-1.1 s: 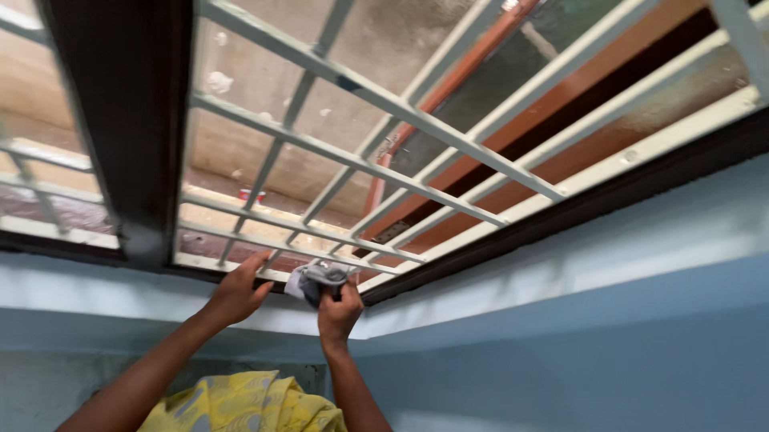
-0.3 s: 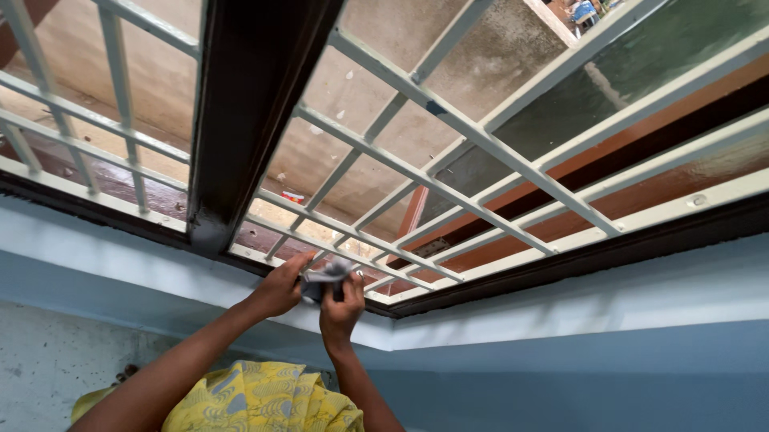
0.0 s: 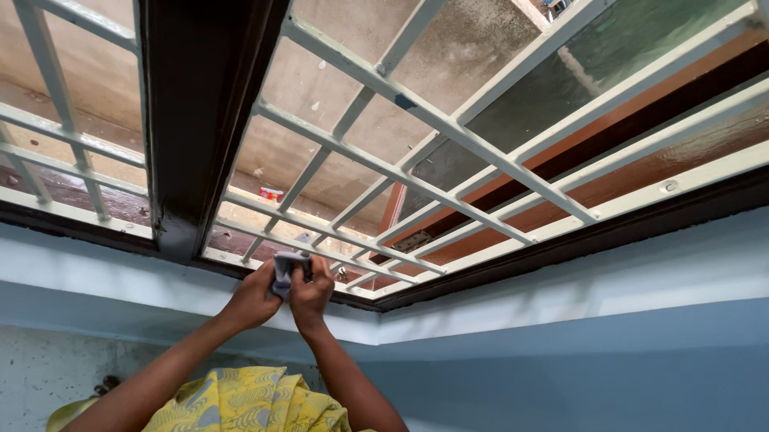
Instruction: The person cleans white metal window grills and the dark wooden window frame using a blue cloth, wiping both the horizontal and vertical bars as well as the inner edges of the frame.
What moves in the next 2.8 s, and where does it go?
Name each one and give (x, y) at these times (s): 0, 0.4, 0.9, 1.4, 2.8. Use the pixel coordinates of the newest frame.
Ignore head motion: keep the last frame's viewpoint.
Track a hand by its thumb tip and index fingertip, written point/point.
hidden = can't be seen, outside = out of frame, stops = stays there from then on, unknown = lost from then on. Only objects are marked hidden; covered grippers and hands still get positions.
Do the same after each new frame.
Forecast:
grey-blue cleaning cloth: (288, 270) (274, 269) (244, 261) (361, 284) (393, 278)
left hand: (278, 293)/(285, 271) (265, 285)/(260, 258) (237, 279)/(235, 259) (257, 265)/(249, 243) (250, 270)/(238, 245)
right hand: (298, 262)/(304, 258) (275, 268)/(278, 270) (248, 261)/(252, 255) (376, 278)/(386, 273) (398, 283)/(406, 270)

